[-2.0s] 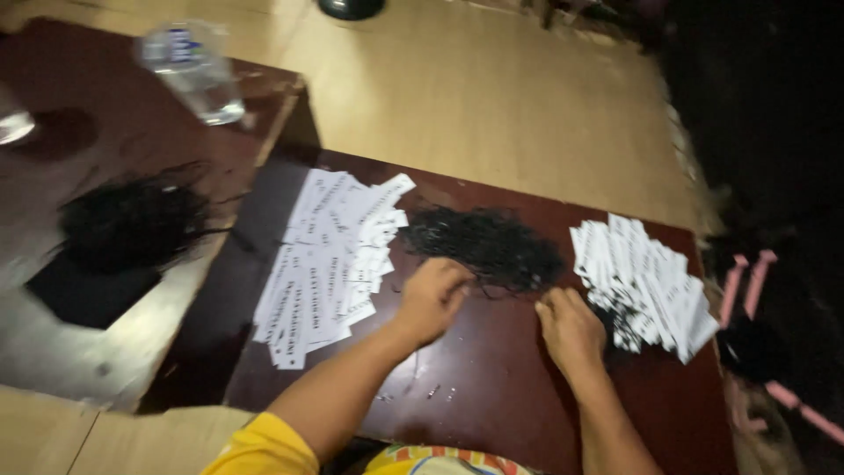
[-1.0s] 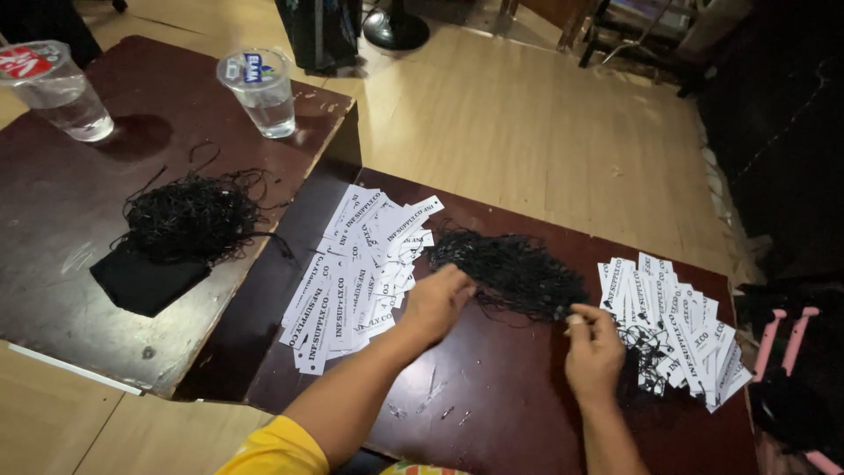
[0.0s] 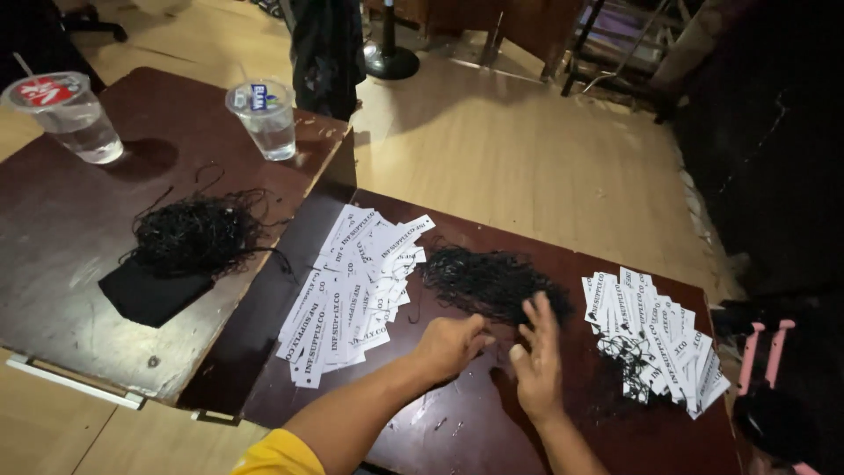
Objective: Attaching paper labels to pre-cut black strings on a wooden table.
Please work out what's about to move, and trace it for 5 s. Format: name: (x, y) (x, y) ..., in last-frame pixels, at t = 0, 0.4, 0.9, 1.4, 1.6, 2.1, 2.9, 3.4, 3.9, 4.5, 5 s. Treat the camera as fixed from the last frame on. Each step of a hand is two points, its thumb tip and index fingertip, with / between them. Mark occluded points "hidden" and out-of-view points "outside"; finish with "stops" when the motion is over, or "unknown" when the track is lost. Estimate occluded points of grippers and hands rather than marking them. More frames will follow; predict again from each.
white printed paper label: (406, 237) (406, 237) (406, 237) (406, 237) (406, 237) (406, 237) (406, 237) (406, 237) (415, 228) (372, 224) (363, 218)
thin black string: (485, 342) (487, 353) (490, 354) (486, 348) (486, 352) (485, 360) (494, 353) (495, 366) stops
left hand: (489, 339)/(481, 331) (491, 342)/(488, 334) (485, 341)/(492, 342) (486, 337)/(482, 337) (490, 341)/(487, 339) (487, 344)/(490, 331) (488, 344)/(484, 340) (422, 266)/(417, 259) (417, 245)/(420, 246) (387, 248)/(372, 242) (366, 237)/(367, 236)
right hand: (519, 346)/(543, 298) (490, 357)/(488, 340) (498, 348)/(495, 356) (506, 334)/(531, 294) (493, 352)/(496, 324) (492, 352)/(488, 353) (503, 344)/(500, 351) stops

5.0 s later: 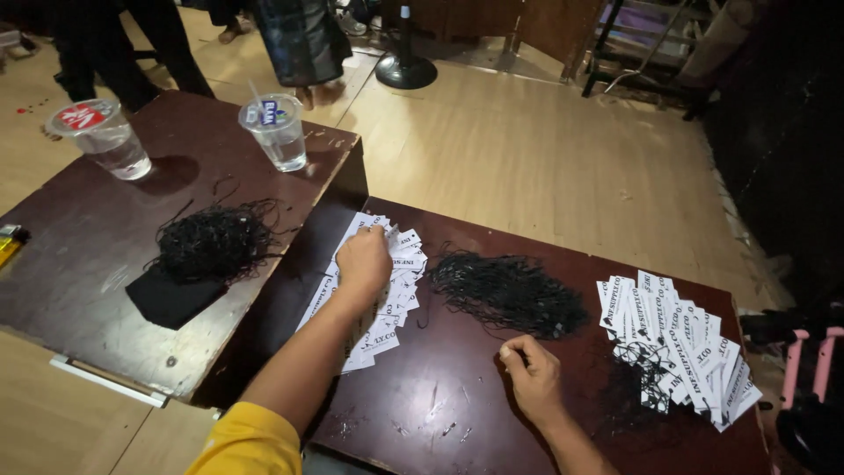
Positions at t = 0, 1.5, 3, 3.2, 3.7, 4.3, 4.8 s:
white printed paper label: (373, 224) (496, 353) (499, 367) (489, 371) (486, 371) (505, 382) (507, 337)
thin black string: (502, 369) (516, 356) (516, 355) (511, 356) (510, 360) (513, 351) (504, 361)
left hand: (376, 243)/(378, 242) (508, 333)/(514, 328) (508, 337)/(517, 344) (512, 342)/(513, 349) (510, 344)/(507, 352) (510, 345)/(506, 352) (498, 336)/(496, 341)
right hand: (506, 350)/(504, 355) (521, 344)/(519, 353) (523, 345)/(522, 349) (520, 349)/(519, 354) (517, 350)/(518, 359) (521, 353)/(517, 354) (513, 354)/(518, 354)

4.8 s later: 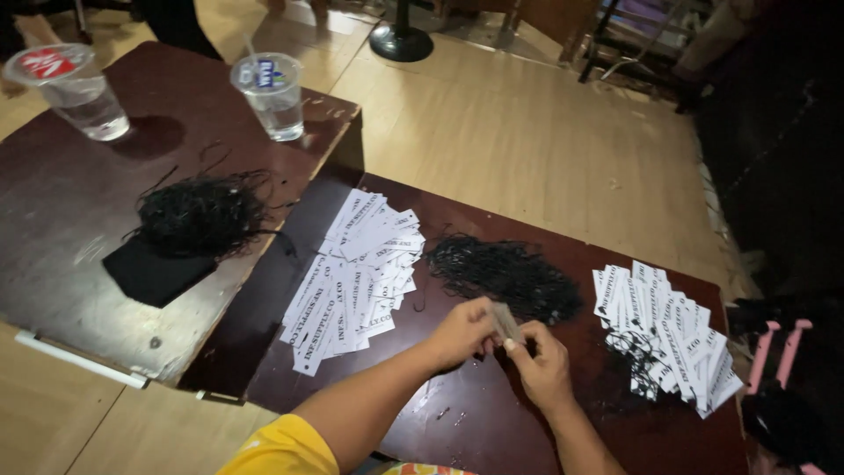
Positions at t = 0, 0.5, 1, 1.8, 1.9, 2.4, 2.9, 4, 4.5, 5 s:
white printed paper label: (508, 325) (534, 303) (556, 296) (564, 295) (568, 296) (647, 298) (585, 313) (729, 366) hidden hidden
thin black string: (501, 347) (495, 320) (511, 324) (513, 332) (517, 332) (598, 346) (565, 370) (698, 418) hidden hidden
left hand: (497, 323)/(494, 327) (470, 279)/(461, 287) (488, 318)/(472, 320) (489, 329)/(474, 329) (497, 334)/(481, 339) (523, 383)/(520, 376) (503, 325)/(506, 322) (495, 309)/(497, 307) (487, 298)/(491, 291) (495, 318)/(497, 310)
right hand: (511, 341)/(516, 341) (532, 329)/(526, 337) (550, 322)/(545, 330) (558, 323)/(553, 328) (562, 323)/(559, 327) (627, 328)/(625, 324) (579, 346)/(579, 345) (732, 399)/(739, 397) (568, 332)/(572, 322) (547, 328)/(556, 327)

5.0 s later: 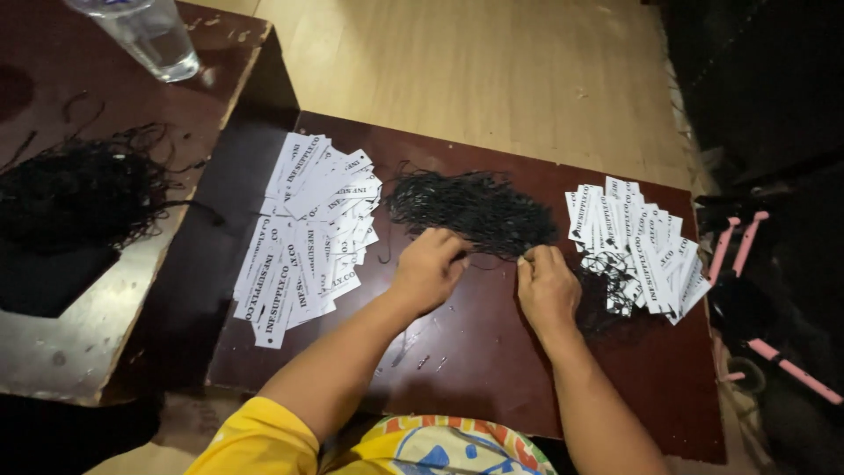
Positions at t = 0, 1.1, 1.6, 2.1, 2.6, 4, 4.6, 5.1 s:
white printed paper label: hidden hidden hidden hidden hidden hidden (320, 191) (412, 194)
thin black string: hidden (501, 264) (490, 280) (510, 246) (474, 262) (440, 315) (435, 296) (446, 282)
left hand: (466, 260)/(467, 251) (488, 288)/(498, 252) (490, 296)/(499, 256) (448, 236)/(448, 234) (447, 235)/(453, 229) (331, 196)/(307, 189) (320, 195)/(321, 182) (412, 215)/(405, 192)
right hand: (521, 261)/(530, 259) (511, 260)/(510, 258) (496, 277)/(494, 272) (573, 256)/(571, 245) (506, 289)/(498, 292) (438, 294)/(439, 302) (434, 272)/(435, 278) (463, 252)/(461, 256)

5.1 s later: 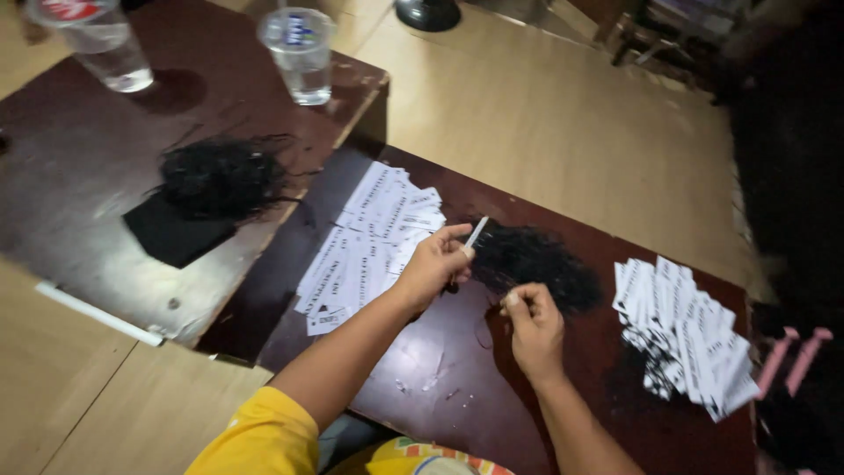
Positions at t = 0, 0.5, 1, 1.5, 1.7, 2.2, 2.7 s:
white printed paper label: (475, 234) (526, 292) (539, 304) (522, 325) (517, 325) stops
thin black string: (491, 321) (536, 324) (535, 326) (539, 320) (533, 323) (529, 322) (536, 319)
left hand: (472, 252)/(468, 231) (517, 311)/(523, 292) (528, 312)/(540, 306) (526, 314)/(537, 303) (529, 314)/(537, 299) stops
right hand: (513, 296)/(510, 300) (553, 308)/(550, 310) (544, 311)/(541, 314) (545, 309)/(541, 313) (540, 311)/(536, 314) (536, 309)/(536, 313) (547, 307)/(547, 311)

